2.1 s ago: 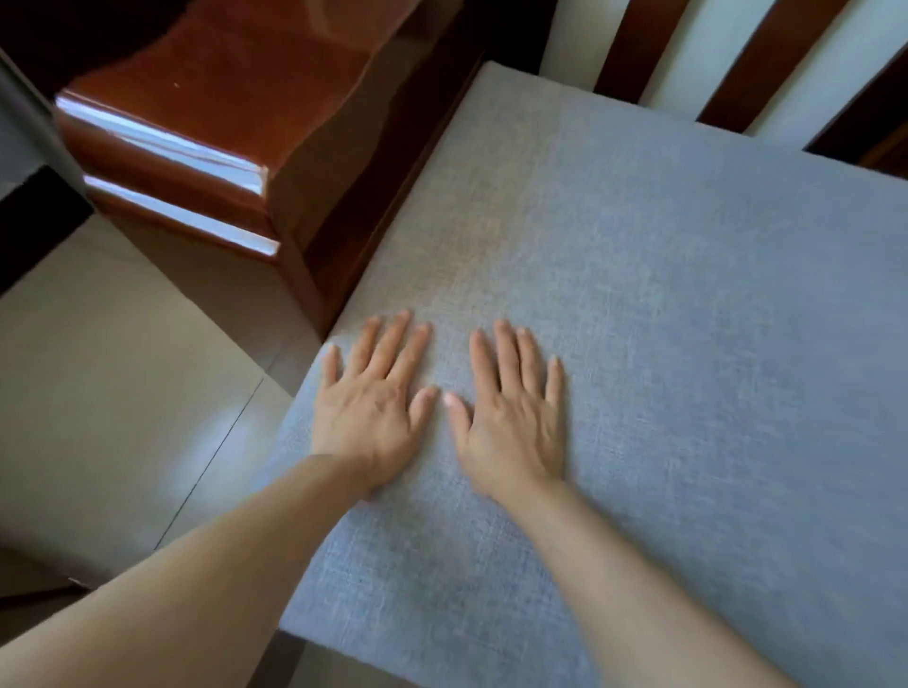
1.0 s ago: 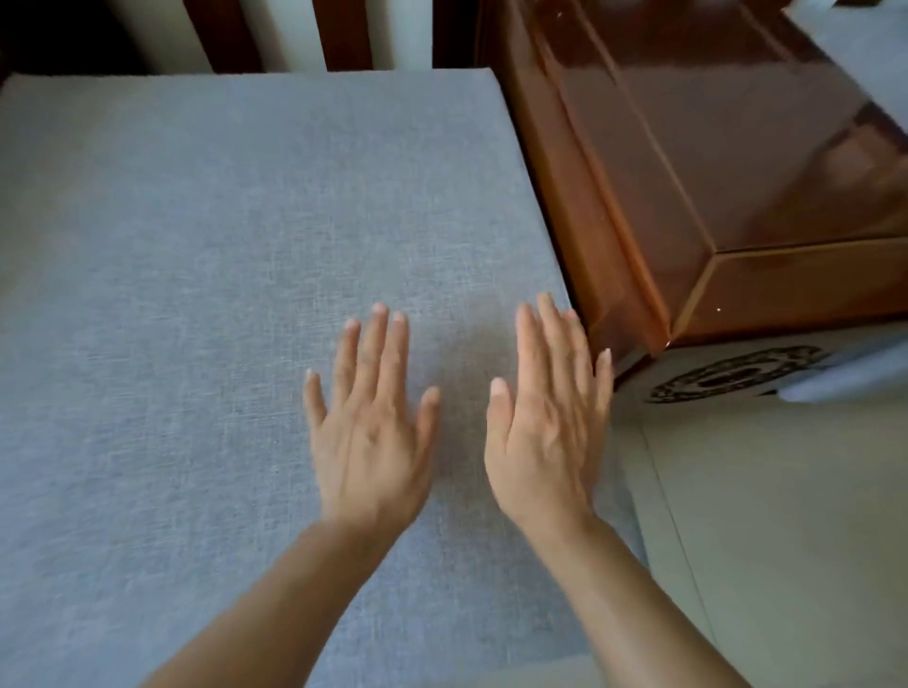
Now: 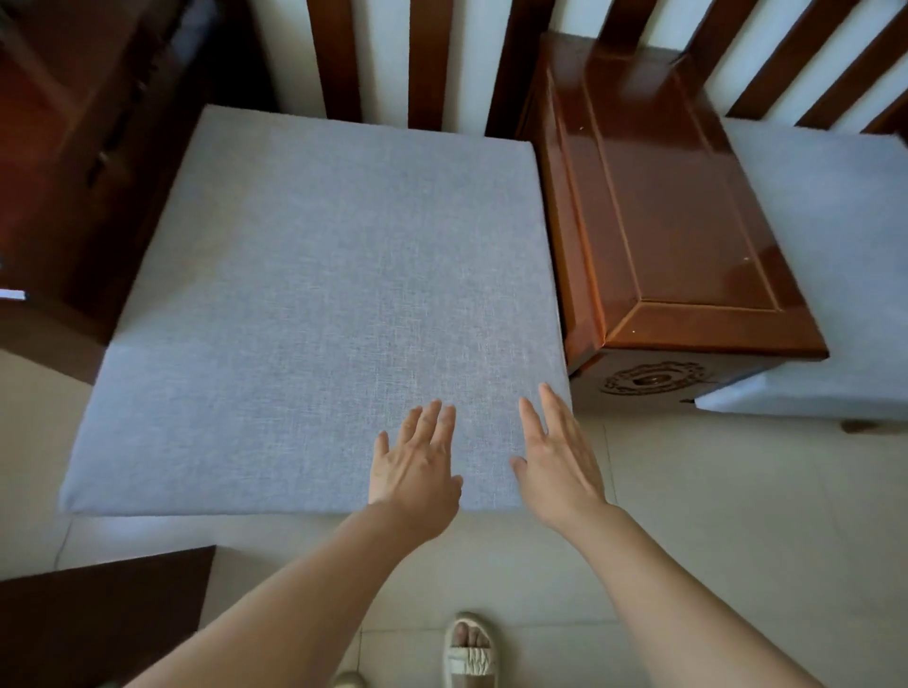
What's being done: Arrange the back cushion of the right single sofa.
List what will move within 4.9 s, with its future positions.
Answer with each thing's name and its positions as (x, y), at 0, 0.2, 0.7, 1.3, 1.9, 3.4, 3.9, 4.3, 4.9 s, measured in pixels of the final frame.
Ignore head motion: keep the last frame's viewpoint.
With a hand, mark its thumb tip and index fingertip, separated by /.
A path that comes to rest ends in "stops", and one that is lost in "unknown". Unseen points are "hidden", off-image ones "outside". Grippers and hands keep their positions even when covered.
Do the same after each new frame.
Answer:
grey fabric sofa cushion: (348, 291) (348, 291) (348, 291) (348, 291) (348, 291) (339, 340) (340, 336) (356, 307) (388, 225)
left hand: (458, 463)/(445, 391) (448, 437)/(426, 372) (482, 441)/(442, 394) (529, 489)/(474, 462) (589, 533)/(551, 511) (522, 487)/(552, 476) (539, 479)/(572, 481) (562, 466)/(584, 483) (598, 458)/(644, 460)
right hand: (510, 445)/(526, 384) (500, 416)/(509, 358) (505, 417)/(484, 360) (540, 459)/(507, 408) (590, 494)/(555, 462) (525, 445)/(553, 455) (535, 450)/(567, 443) (544, 449)/(575, 439) (566, 427)/(605, 408)

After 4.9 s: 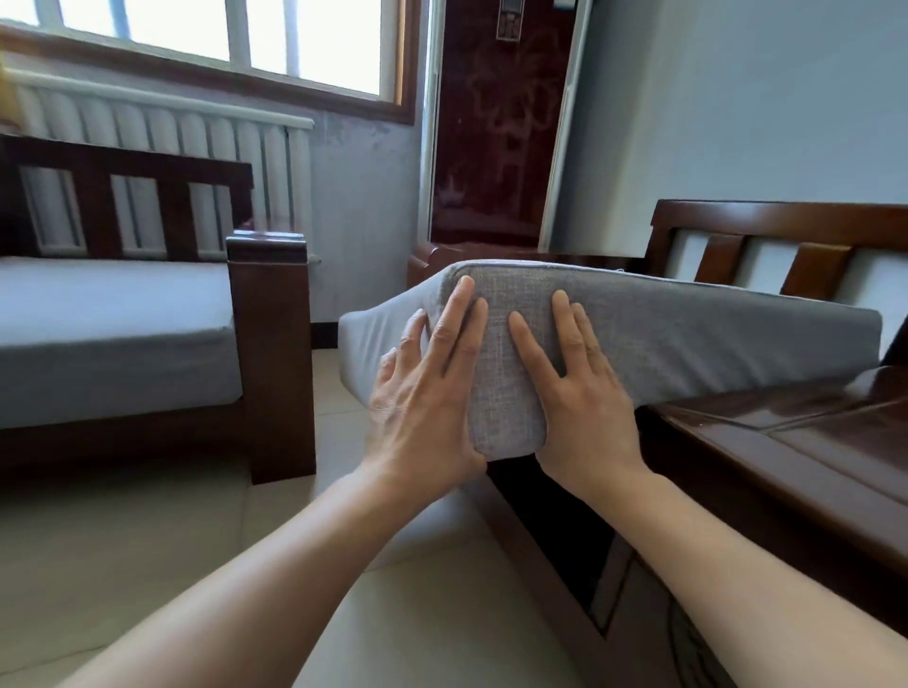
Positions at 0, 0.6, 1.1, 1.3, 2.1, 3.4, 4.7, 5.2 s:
grey fabric sofa cushion: (589, 333) (606, 302) (600, 235) (594, 210) (547, 198) (522, 227) (496, 270) (515, 318)
left hand: (495, 450)/(481, 291) (489, 362)/(463, 208) (502, 200)/(478, 64) (473, 150)/(457, 21) (408, 107)/(395, 32) (404, 83)/(393, 70) (427, 110)/(434, 108) (423, 156)/(425, 161)
right hand: (514, 425)/(523, 311) (500, 348)/(502, 226) (500, 204)/(487, 99) (504, 147)/(483, 50) (419, 69)/(418, 51) (404, 57)/(424, 66) (423, 82)/(438, 105) (417, 133)/(433, 157)

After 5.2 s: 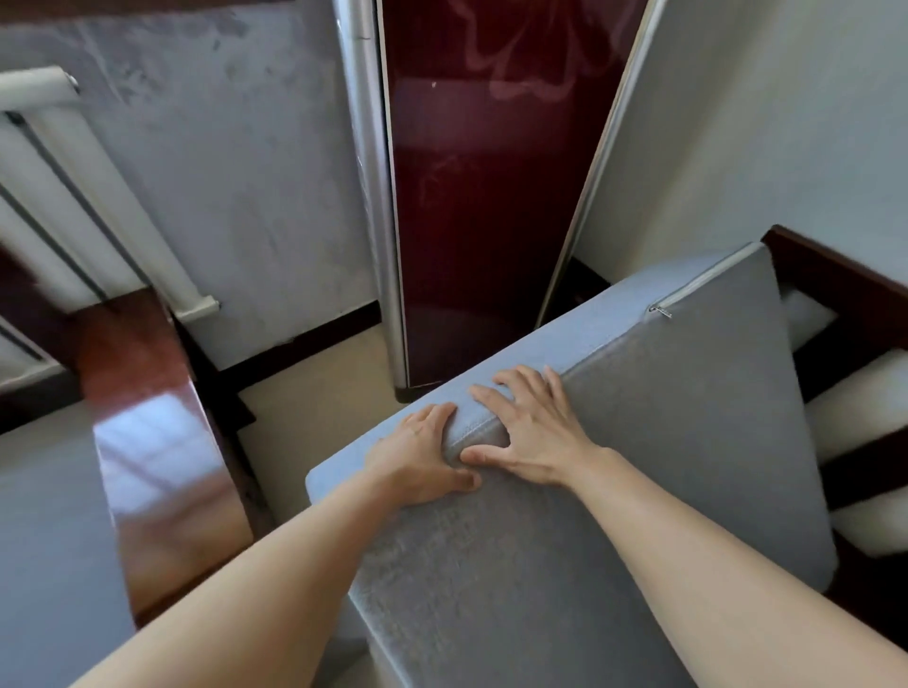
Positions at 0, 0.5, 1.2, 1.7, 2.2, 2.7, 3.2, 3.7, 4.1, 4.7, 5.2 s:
grey fabric sofa cushion: (589, 504) (621, 530) (638, 554) (645, 569) (660, 582) (662, 587) (608, 550) (608, 550) (608, 550) (597, 485) (579, 479)
left hand: (483, 474)/(454, 394) (493, 486)/(471, 416) (497, 511)/(481, 438) (498, 526)/(480, 452) (503, 536)/(492, 457) (515, 527)/(509, 458) (612, 499)/(614, 415) (738, 443)/(762, 384) (765, 388)/(808, 356) (802, 418)/(818, 383) outside
right hand: (466, 450)/(468, 382) (471, 462)/(493, 399) (490, 494)/(501, 422) (490, 512)/(501, 439) (511, 512)/(524, 442) (536, 520)/(539, 445) (640, 512)/(664, 431) (736, 455)/(790, 407) (764, 415)/(805, 389) (806, 442)/(845, 433) outside

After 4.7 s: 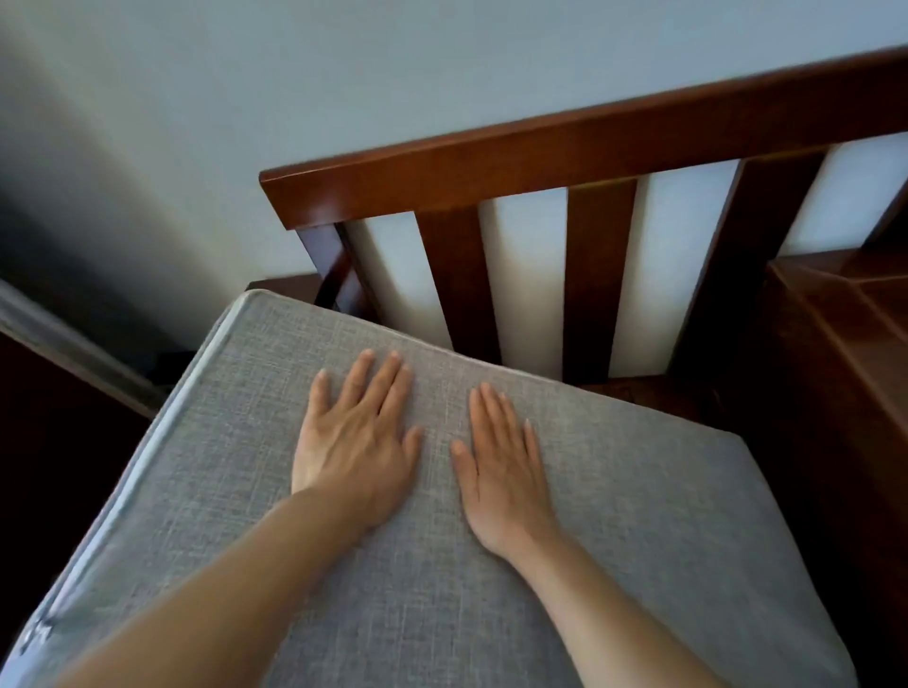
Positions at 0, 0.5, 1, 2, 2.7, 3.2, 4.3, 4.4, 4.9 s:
grey fabric sofa cushion: (433, 567) (413, 581) (413, 581) outside outside outside outside outside outside
left hand: (423, 393)/(403, 328) (633, 400)/(613, 327) (742, 563)/(711, 483) outside unknown
right hand: (462, 412)/(490, 355) (660, 416)/(677, 371) (833, 575)/(844, 524) outside/(506, 649) outside unknown

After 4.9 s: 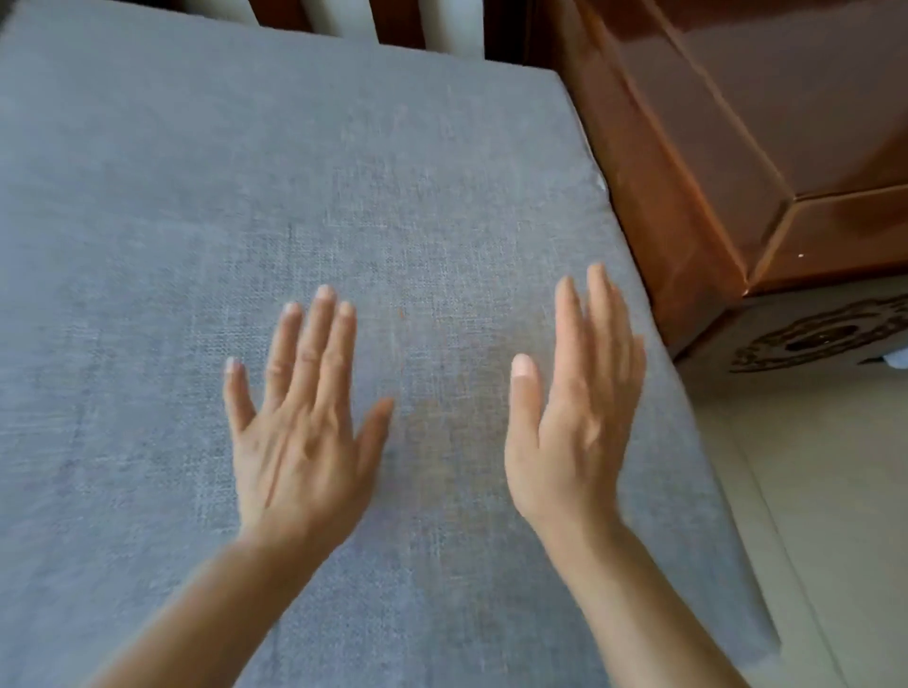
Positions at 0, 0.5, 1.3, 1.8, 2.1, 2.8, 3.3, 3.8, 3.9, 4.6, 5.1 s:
grey fabric sofa cushion: (312, 340) (312, 340) (312, 340) (302, 307) (308, 316) (307, 327) (288, 325) (287, 334) (285, 332) (208, 296) (158, 30)
left hand: (386, 405)/(344, 328) (144, 415)/(60, 330) outside outside outside outside outside outside outside outside unknown
right hand: (495, 373)/(536, 308) (224, 458)/(273, 363) outside outside outside outside outside outside outside outside unknown

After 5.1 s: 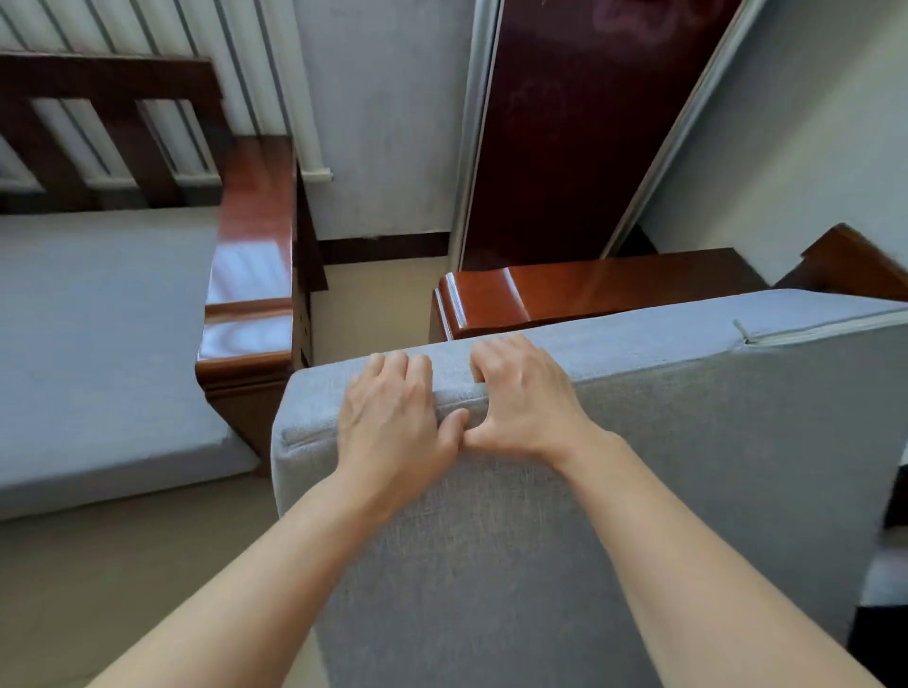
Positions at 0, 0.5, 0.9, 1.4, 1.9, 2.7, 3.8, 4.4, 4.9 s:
grey fabric sofa cushion: (603, 504) outside outside hidden hidden hidden outside outside outside
left hand: (464, 399)/(424, 390) (532, 561)/(479, 551) outside outside unknown
right hand: (452, 426)/(484, 385) (519, 592)/(573, 528) outside outside outside outside outside outside outside

